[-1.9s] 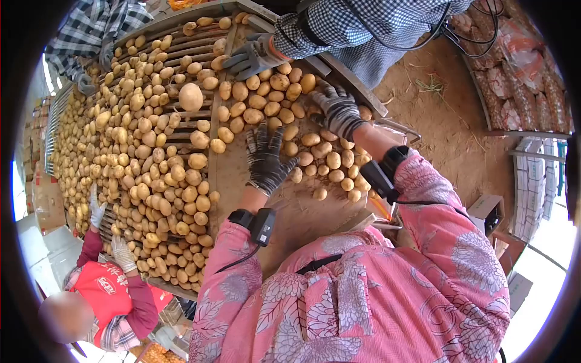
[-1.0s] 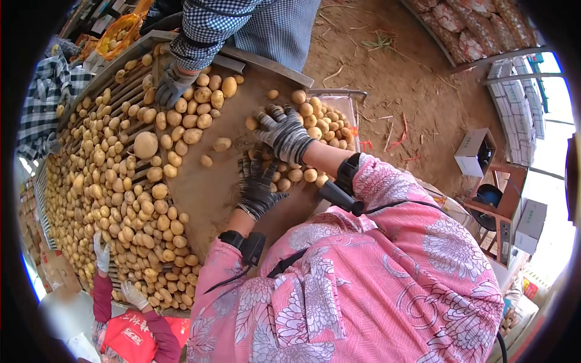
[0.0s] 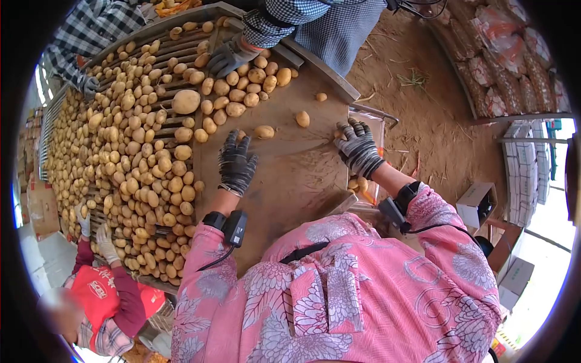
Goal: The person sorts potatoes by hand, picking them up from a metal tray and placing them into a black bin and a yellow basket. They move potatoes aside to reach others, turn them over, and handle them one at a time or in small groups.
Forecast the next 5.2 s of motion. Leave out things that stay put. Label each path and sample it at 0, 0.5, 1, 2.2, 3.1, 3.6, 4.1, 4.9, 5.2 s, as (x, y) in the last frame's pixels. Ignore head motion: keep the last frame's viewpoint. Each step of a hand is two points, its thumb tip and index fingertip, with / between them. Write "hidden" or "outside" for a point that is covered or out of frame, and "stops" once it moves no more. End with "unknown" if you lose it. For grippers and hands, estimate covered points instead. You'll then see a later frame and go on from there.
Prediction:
gray metal bar: (287, 54) hidden hidden hidden (244, 41) (245, 41) (244, 40) (251, 47) (267, 54)
left hand: (256, 157)/(249, 135) (270, 150)/(267, 132) (304, 170)/(300, 152) (281, 182)/(276, 167) stops
right hand: (339, 150)/(336, 140) (318, 140)/(314, 124) (338, 145)/(338, 123) (273, 115)/(270, 96) (271, 59)/(268, 43) (276, 66)/(275, 50) (275, 69)/(276, 50) (277, 61)/(276, 48) (288, 77)/(286, 62)

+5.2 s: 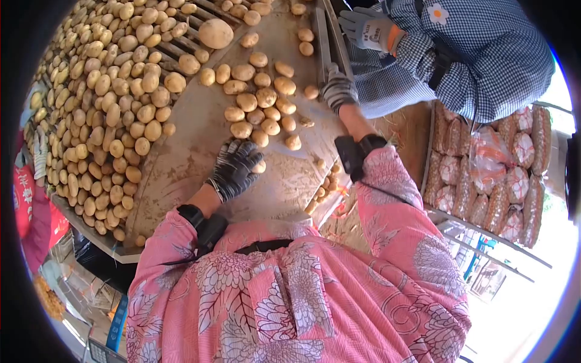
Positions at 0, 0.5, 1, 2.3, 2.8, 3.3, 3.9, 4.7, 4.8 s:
gray metal bar: (323, 53) (318, 149) (319, 174) hidden hidden hidden hidden hidden hidden
left hand: (256, 172)/(259, 156) (255, 176)/(262, 156) (238, 190)/(239, 165) (86, 184)/(69, 175) (66, 124)/(57, 118) (74, 107)/(68, 105) (131, 167)/(134, 150) (160, 184)/(139, 154) (153, 191)/(132, 165)
right hand: (323, 85)/(330, 70) (311, 169)/(317, 161) (308, 186)/(303, 174) (221, 163)/(216, 153) (78, 73)/(72, 62) (75, 88)/(76, 72) (133, 127)/(129, 105) (198, 132)/(187, 98) (200, 136)/(190, 102)

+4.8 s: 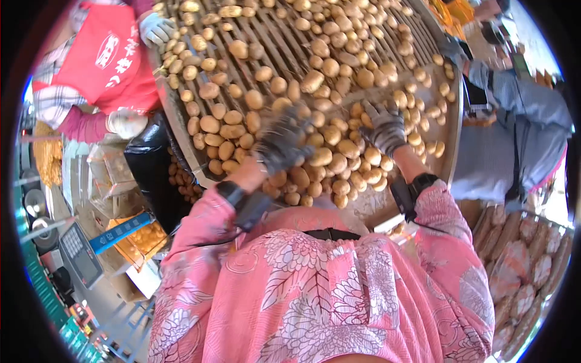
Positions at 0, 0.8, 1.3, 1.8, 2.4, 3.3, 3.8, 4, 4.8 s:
left hand: (305, 143)/(303, 111) (350, 173)/(354, 132) (306, 13)/outside outside (404, 97)/(411, 70) (293, 186)/(289, 152) (350, 182)/(364, 155) (323, 131)/(318, 98) (350, 102)/(353, 75)
right hand: (362, 130)/(368, 102) (376, 157)/(380, 136) (399, 132)/(412, 114) (396, 132)/(409, 113) (399, 133)/(410, 115) (377, 171)/(391, 150) (395, 153)/(403, 134) (407, 132)/(415, 116) (405, 113)/(412, 98)

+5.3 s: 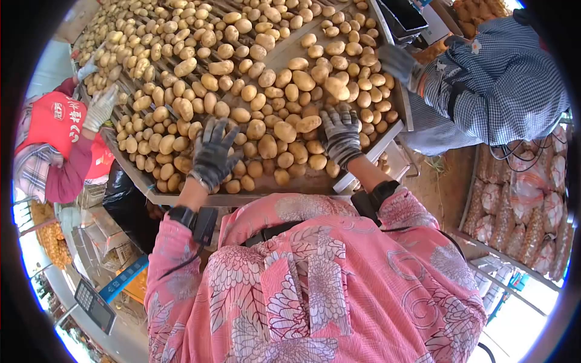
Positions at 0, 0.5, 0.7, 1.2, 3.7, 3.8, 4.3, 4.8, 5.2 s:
round tan potato: hidden hidden hidden (336, 111) (242, 158) (237, 159) (224, 184) (239, 169) (241, 170)
long yellow potato: hidden hidden hidden hidden (271, 103) (244, 136) (220, 163) (235, 147) (240, 146)
long brown potato: hidden hidden hidden hidden hidden hidden (270, 138) (259, 149) (262, 150)
left hand: (239, 155)/(236, 127) (215, 183)/(199, 160) (200, 194)/(185, 180) (174, 149)/(169, 131) (255, 154)/(249, 125) (236, 147)/(242, 135) (201, 159)/(228, 151) (217, 139)/(243, 134) (225, 139)/(246, 137)
right hand: (324, 135)/(324, 112) (308, 86)/(305, 71) (303, 82)/(294, 67) (328, 103)/(329, 90) (270, 120)/(278, 106) (262, 118)/(261, 103) (273, 141)/(265, 138) (323, 123)/(322, 107) (340, 117)/(339, 107)

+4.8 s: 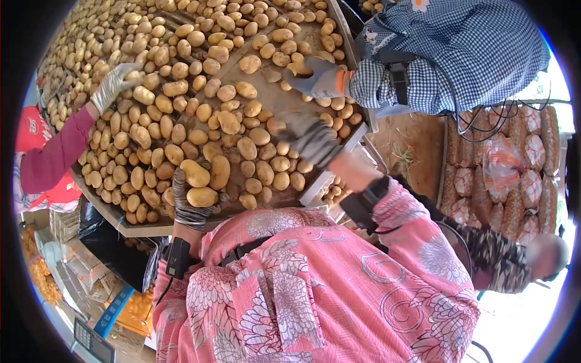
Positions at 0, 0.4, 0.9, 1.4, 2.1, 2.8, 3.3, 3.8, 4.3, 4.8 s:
round tan potato: (202, 196) (204, 196) (199, 199) (174, 242) hidden hidden hidden hidden hidden hidden
long yellow potato: (194, 173) (200, 172) (193, 172) (157, 220) hidden hidden hidden hidden hidden hidden
long brown potato: (219, 172) (223, 173) (218, 174) (177, 214) hidden hidden hidden hidden hidden hidden
oval tan potato: hidden hidden (309, 109) (253, 131) (259, 130) (233, 166) (203, 201) (201, 200) (204, 193) (194, 196)
long knobbly potato: (229, 123) (229, 123) (229, 123) (229, 123) (229, 123) (229, 123) (217, 119) (221, 133) (199, 170) (194, 162)
left hand: (176, 168)/(202, 158) (184, 167)/(205, 161) (176, 166)/(200, 156) (140, 231)/(160, 205) (205, 318)/(203, 318) (208, 186)/(215, 172) (202, 195)/(199, 181) (201, 193)/(199, 179) (202, 180)/(198, 171) (179, 187)/(193, 176)
right hand: (282, 139)/(280, 121) (300, 127)/(298, 116) (308, 94)/(298, 99) (245, 130)/(241, 119) (252, 121)/(246, 120) (232, 149)/(225, 143) (223, 128)/(220, 103) (229, 129)/(210, 118) (241, 125)/(231, 115) (247, 164)/(235, 143)

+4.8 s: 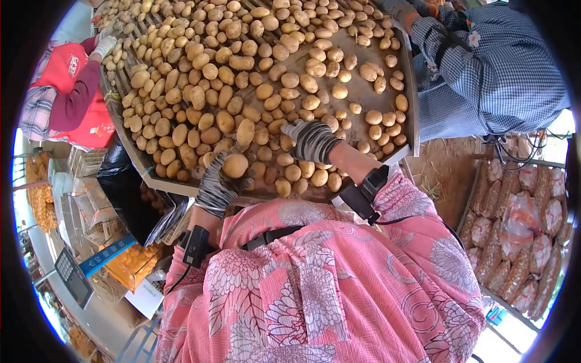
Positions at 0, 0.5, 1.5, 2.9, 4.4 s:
oval tan potato: (235, 165) (231, 157) (237, 168) (221, 183) hidden
long knobbly potato: (245, 133) (243, 135) (244, 134) (211, 156) hidden
oblong brown potato: hidden hidden (256, 165) (243, 172) hidden
plump tan potato: hidden hidden (303, 136) (241, 146) hidden
left hand: (223, 152)/(239, 147) (213, 148)/(243, 155) (235, 160)/(245, 149) (188, 150)/(230, 138) (141, 173)/(155, 166)
right hand: (294, 151)/(287, 129) (296, 154)/(287, 135) (296, 145)/(297, 128) (244, 160)/(235, 127) (342, 175)/(345, 169)

